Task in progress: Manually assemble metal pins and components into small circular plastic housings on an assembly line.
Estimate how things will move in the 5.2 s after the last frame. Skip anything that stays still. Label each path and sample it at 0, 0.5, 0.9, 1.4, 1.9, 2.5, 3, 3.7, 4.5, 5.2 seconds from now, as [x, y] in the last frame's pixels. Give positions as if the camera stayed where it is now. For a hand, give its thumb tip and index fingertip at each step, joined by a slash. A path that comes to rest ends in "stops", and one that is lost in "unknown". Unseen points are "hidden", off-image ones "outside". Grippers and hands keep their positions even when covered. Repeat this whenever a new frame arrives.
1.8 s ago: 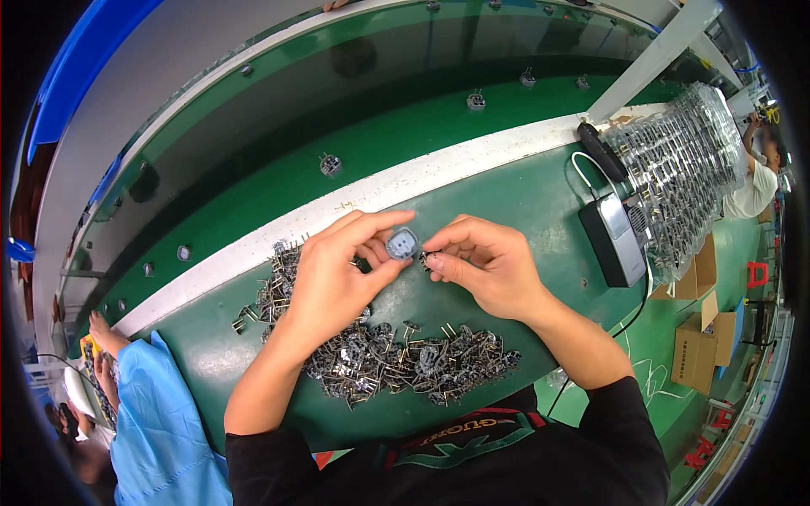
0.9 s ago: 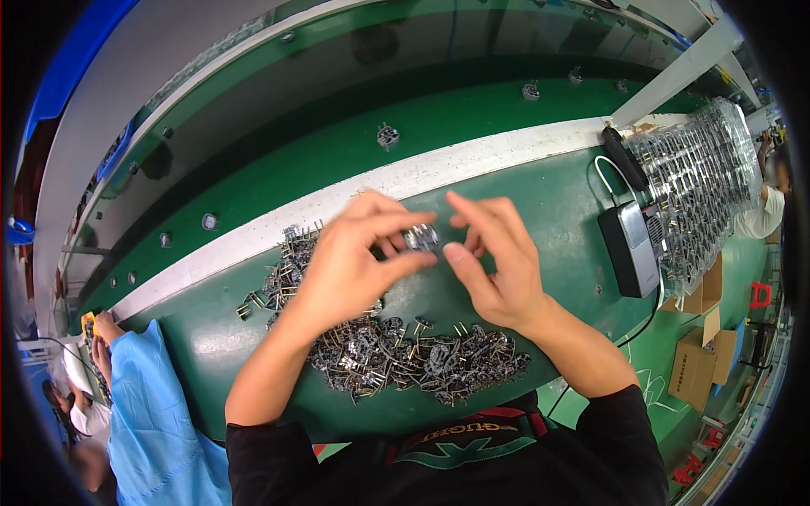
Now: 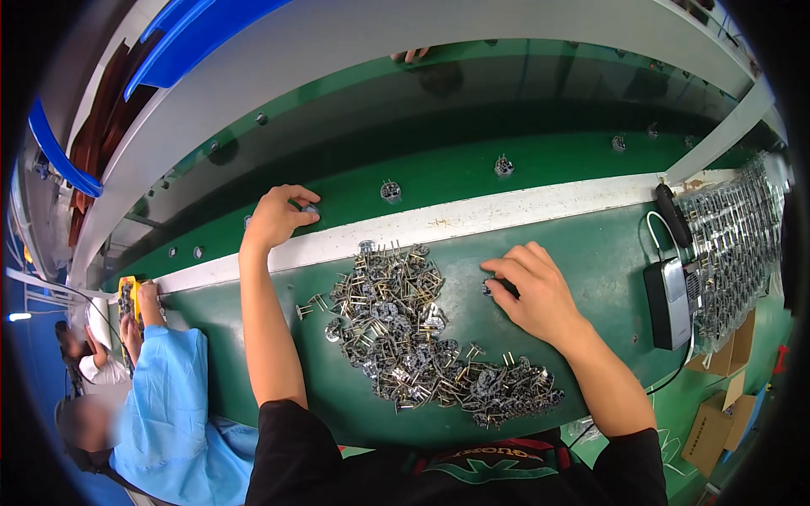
round grey plastic housing: [309, 210] [460, 237] [493, 283] [486, 263] [349, 187] [383, 179] stops
round grey plastic housing: [248, 223] [248, 223] [248, 223] [248, 223] [290, 201] [329, 183] [473, 242] [509, 283] [368, 189] [408, 185]
round grey plastic housing: hidden [245, 238] [245, 238] [245, 238] [245, 238] [245, 238] [245, 238] [245, 238] [245, 238] [311, 201]
metal pin insert: [487, 288] [503, 274] [492, 284] [485, 263] [349, 186] [383, 177] stops
metal pin insert: hidden hidden hidden hidden [436, 321] [504, 267] [509, 279] [500, 284] [368, 188] [409, 183]
left hand: [313, 222]/[311, 196] [446, 256]/[451, 222] [485, 303]/[494, 271] [477, 279]/[482, 244] [351, 198]/[339, 179] [330, 198]/[330, 173] [467, 269]/[460, 236] [499, 305]/[476, 273] [373, 204]/[362, 180] [311, 212]/[314, 190]
right hand: [492, 284]/[490, 276] [505, 275]/[509, 261] [502, 286]/[500, 269] [497, 284]/[496, 253] [453, 332]/[443, 311] [516, 269]/[501, 261] [506, 273]/[501, 264] [497, 284]/[508, 276] [476, 348]/[468, 336] [524, 290]/[511, 279]

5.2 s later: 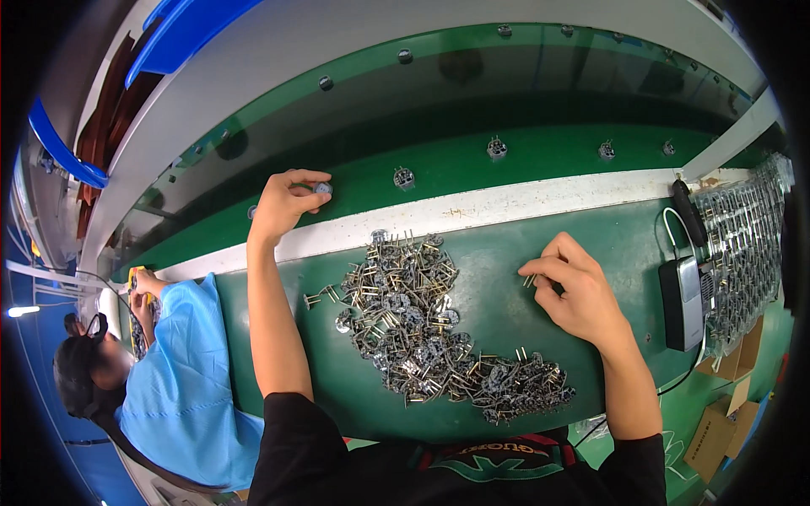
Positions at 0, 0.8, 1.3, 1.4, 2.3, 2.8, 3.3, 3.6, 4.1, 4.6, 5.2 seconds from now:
round grey plastic housing: [323, 190] [530, 280] [516, 271] [507, 251] [524, 158] stops
round grey plastic housing: [252, 213] [252, 213] [252, 213] [252, 213] [310, 189] [447, 214] [519, 276] [526, 283] [493, 238] [402, 162] [402, 162]
pile of metal pin inserts: [420, 331] [420, 331] [420, 331] [420, 331] [420, 331] [420, 331] [420, 331] [420, 331] [420, 331] [420, 331] [417, 303]
metal pin insert: [529, 280] [537, 282] [512, 273] [501, 251] [523, 154] stops
metal pin insert: hidden hidden hidden hidden [521, 302] [541, 283] [534, 281] [524, 282] [492, 236] [401, 159] [401, 159]
left hand: [323, 201]/[326, 180] [503, 311]/[511, 273] [495, 295]/[506, 262] [481, 271]/[489, 238] [318, 198]/[314, 174] [436, 229]/[447, 194] [505, 296]/[512, 252] [511, 303]/[514, 258] [484, 255]/[482, 209] [336, 184]/[319, 151] [479, 379]/[470, 325]
right hand: [539, 284]/[526, 272] [522, 288]/[526, 277] [512, 286]/[512, 269] [515, 284]/[514, 264] [539, 310]/[539, 304] [534, 288]/[539, 281] [531, 283]/[528, 265] [527, 290]/[520, 268] [538, 272]/[547, 235] [550, 319]/[554, 278] [502, 375]/[503, 307]

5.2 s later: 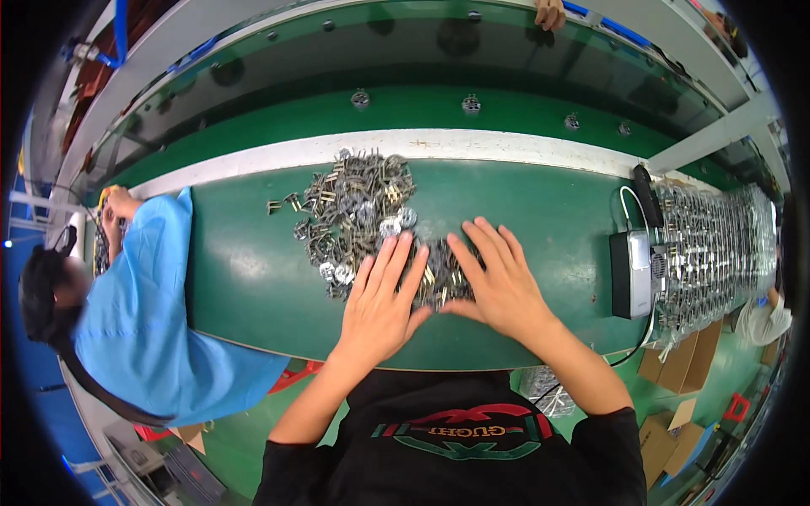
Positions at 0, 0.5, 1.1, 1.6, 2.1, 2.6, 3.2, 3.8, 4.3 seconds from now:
round grey plastic housing: hidden hidden hidden hidden hidden [397, 128] [430, 178] [444, 192] [438, 172]
pile of metal pin inserts: [373, 230] [376, 220] [398, 235] [402, 250] stops
metal pin insert: hidden hidden hidden hidden hidden [453, 200] [445, 179] [459, 175] [441, 171]
left hand: [424, 312]/[420, 249] [311, 206]/[283, 179] [380, 185]/[370, 141] [306, 59]/[299, 48] [318, 42]/[314, 39] [394, 147]/[401, 112] [436, 198]/[441, 163] [437, 215]/[445, 179] [431, 198]/[440, 160]
right hand: [447, 310]/[453, 237] [451, 292]/[480, 206] [385, 201]/[386, 144] [439, 207]/[433, 189] [489, 206]/[474, 176] [451, 202]/[455, 191] [451, 177]/[451, 173] [467, 184]/[475, 175] [458, 182]/[467, 169]

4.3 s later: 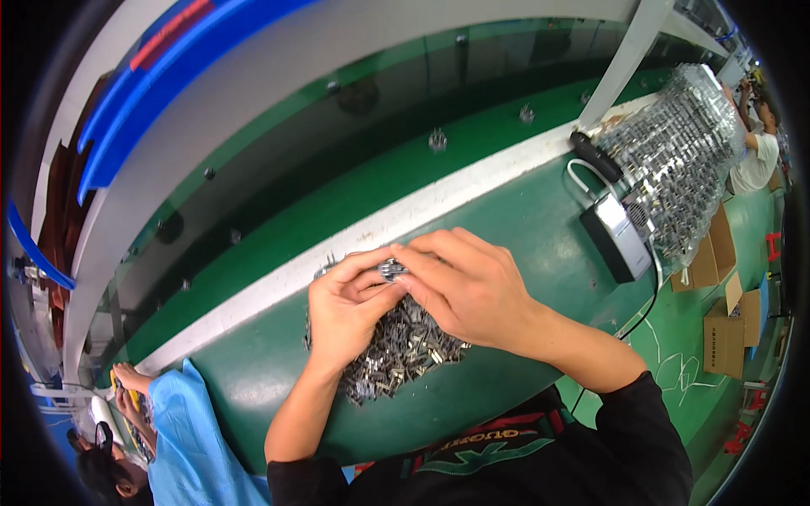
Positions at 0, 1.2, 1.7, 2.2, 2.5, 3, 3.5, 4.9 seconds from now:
round grey plastic housing: [391, 269] [293, 208] [439, 139] stops
round grey plastic housing: hidden hidden [331, 222] [346, 245] [366, 256] [382, 268] [385, 271] [427, 143]
round grey plastic housing: hidden [262, 199] [262, 199] [262, 199] [262, 199] [262, 199] [262, 199] [418, 214]
metal pin insert: [392, 267] [293, 207] [439, 138] stops
metal pin insert: hidden hidden hidden [470, 253] [411, 272] [387, 268] [387, 269] [427, 141]
left hand: [398, 288]/[389, 248] [304, 233]/[285, 203] [339, 238]/[332, 201] [368, 259]/[359, 232] [360, 259]/[372, 233] [396, 291]/[386, 253] [403, 293]/[389, 244] [394, 258]/[379, 217]
right hand: [412, 270]/[415, 254] [401, 68]/[401, 63] [362, 221]/[348, 205] [483, 262]/[467, 249] [429, 266]/[427, 257] [410, 266]/[411, 250] [413, 266]/[408, 251] [473, 231]/[467, 220]

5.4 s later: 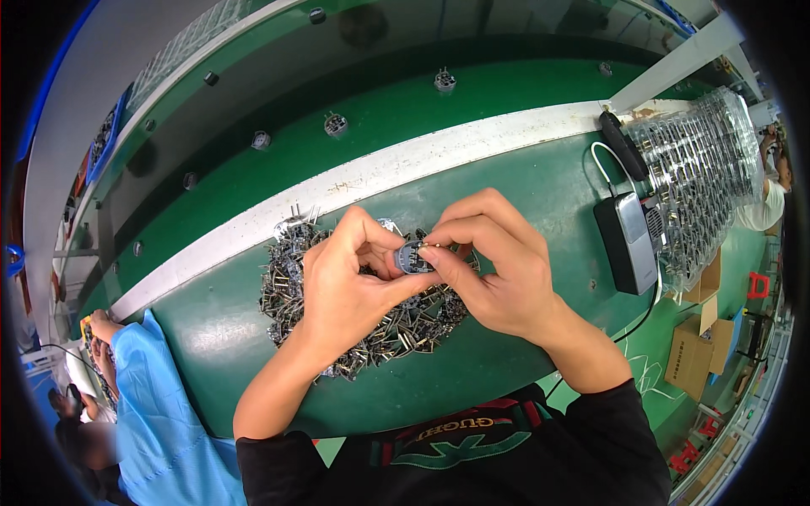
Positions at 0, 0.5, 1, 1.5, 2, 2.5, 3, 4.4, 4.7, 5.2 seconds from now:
round grey plastic housing: [409, 258] [409, 257] [428, 237] [292, 157] [319, 140] stops
round grey plastic housing: [261, 140] [261, 140] [261, 140] [261, 140] [335, 91] [340, 243] [352, 279] [321, 127] stops
round grey plastic housing: hidden hidden hidden hidden hidden hidden hidden hidden [318, 41] [344, 239]
metal pin insert: [420, 252] [414, 255] [424, 235] [292, 153] [319, 137] stops
metal pin insert: hidden hidden hidden [456, 258] [511, 207] [434, 228] [380, 258] [322, 125] stops
metal pin insert: hidden hidden hidden hidden hidden hidden hidden [426, 252] [469, 198] [452, 216]
left hand: [428, 274]/[389, 248] [436, 273]/[404, 240] [414, 256]/[405, 213] [291, 171]/[278, 150] [340, 111]/[345, 81] [388, 248]/[348, 218] [422, 266]/[363, 247] [318, 18]/[321, 4] [338, 51]/[334, 30] [339, 248]/[350, 212]
right hand: [430, 252]/[433, 240] [425, 248]/[429, 239] [435, 228]/[434, 215] [461, 256]/[465, 244] [517, 201]/[517, 198] [444, 217]/[444, 205] [393, 248]/[393, 239] [447, 256]/[450, 246] [485, 214]/[491, 207] [482, 232]/[476, 224]

